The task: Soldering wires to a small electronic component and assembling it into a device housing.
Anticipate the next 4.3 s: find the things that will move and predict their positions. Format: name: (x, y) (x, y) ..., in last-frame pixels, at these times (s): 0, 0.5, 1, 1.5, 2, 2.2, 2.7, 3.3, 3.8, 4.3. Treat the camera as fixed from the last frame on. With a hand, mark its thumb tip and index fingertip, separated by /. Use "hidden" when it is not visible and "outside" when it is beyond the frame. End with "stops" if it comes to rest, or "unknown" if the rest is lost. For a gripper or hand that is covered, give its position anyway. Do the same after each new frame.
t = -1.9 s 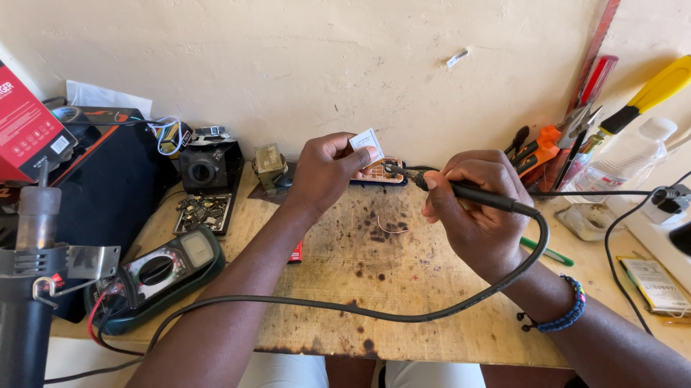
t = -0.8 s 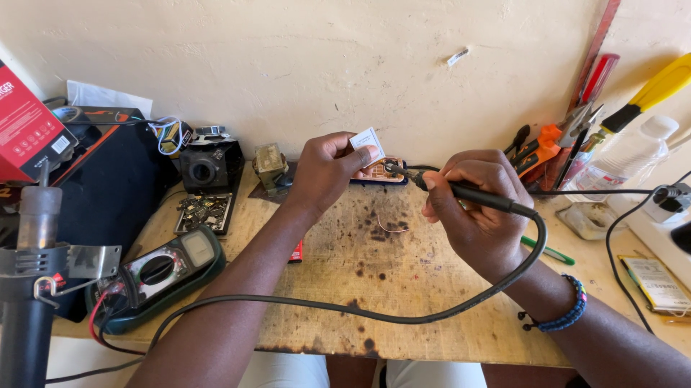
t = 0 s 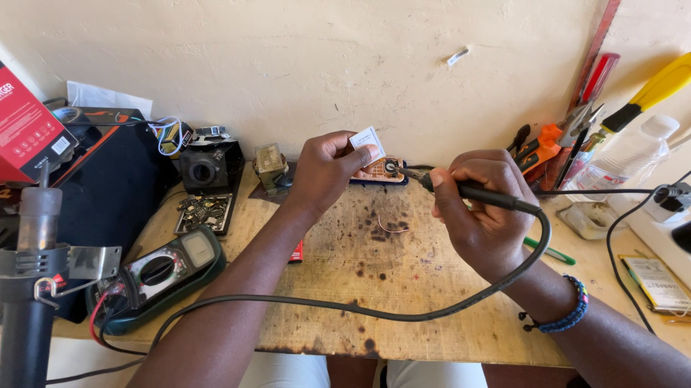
black soldering iron: (466, 191) (464, 182) (463, 183) (464, 184) (464, 187) (460, 188) (464, 177) (327, 149) (327, 140) (184, 126)
small LCD screen with white back: (367, 143) (381, 153) (382, 155) (383, 154) (378, 150) (378, 150) (376, 147) (263, 89) (265, 94) (361, 137)
left hand: (372, 148)/(375, 157) (381, 156)/(384, 155) (383, 157)/(385, 161) (385, 156)/(387, 161) (376, 153)/(382, 154) (375, 155)/(379, 154) (373, 151)/(376, 160) (265, 85)/(276, 100) (267, 89)/(276, 99) (364, 142)/(348, 165)
right hand: (439, 167)/(457, 182) (442, 160)/(456, 171) (441, 160)/(456, 171) (440, 161)/(455, 173) (440, 163)/(453, 175) (436, 166)/(451, 179) (443, 154)/(453, 167) (308, 138)/(318, 148) (311, 133)/(323, 138) (156, 139)/(164, 131)

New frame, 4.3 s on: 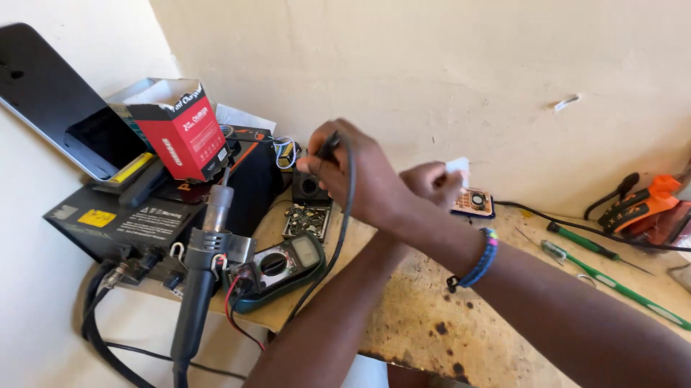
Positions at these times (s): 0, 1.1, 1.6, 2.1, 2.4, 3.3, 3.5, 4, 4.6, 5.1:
black soldering iron: (324, 151) (294, 202) (306, 196) stops
small LCD screen with white back: (457, 171) (467, 189) (421, 157) (425, 176) (423, 178) (421, 175) (423, 170) (414, 151) (435, 163) (483, 234)
orange phone housing with circuit board: (471, 202) (471, 202) (471, 202) (471, 202) (460, 200) (472, 200) (473, 197) (478, 171) (493, 187) (558, 263)
small white panel with yellow edge: hidden hidden (442, 197) (442, 197) (443, 197) (521, 223) (520, 225) (488, 202) (497, 203) (497, 203)
left hand: (459, 176)/(441, 195) (468, 192)/(459, 200) (426, 162)/(424, 176) (431, 179)/(431, 191) (429, 180)/(427, 192) (429, 178)/(422, 183) (429, 172)/(424, 177) (421, 145)/(417, 155) (441, 159)/(436, 165) (493, 232)/(486, 234)
right hand: (304, 160)/(310, 154) (314, 208)/(293, 192) (495, 189)/(493, 180) (473, 217)/(476, 192) (443, 205)/(445, 191) (511, 235)/(518, 218) (513, 235)/(521, 220) (478, 212)/(490, 197) (516, 192)/(506, 182) (546, 218)/(522, 213)

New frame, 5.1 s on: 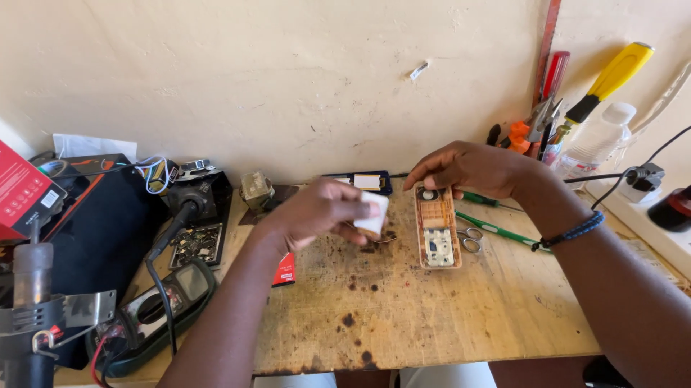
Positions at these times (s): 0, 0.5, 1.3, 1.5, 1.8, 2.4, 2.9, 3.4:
small LCD screen with white back: (370, 213) (319, 233) (367, 179) (373, 184) (375, 190) (373, 189) (376, 200) (383, 215)
orange phone housing with circuit board: (437, 226) (409, 242) (393, 247) stops
left hand: (374, 211)/(377, 211) (325, 232)/(323, 238) (373, 185)/(370, 178) (378, 190)/(372, 178) (378, 199)/(374, 180) (357, 165)/(366, 183) (377, 194)/(376, 204) (362, 186)/(362, 197)
right hand: (430, 183)/(410, 182) (397, 203)/(383, 203) (392, 175)/(381, 172) (386, 182)/(377, 179) (386, 191)/(377, 185) (387, 193)/(375, 175) (387, 201)/(371, 180) (392, 213)/(376, 200)

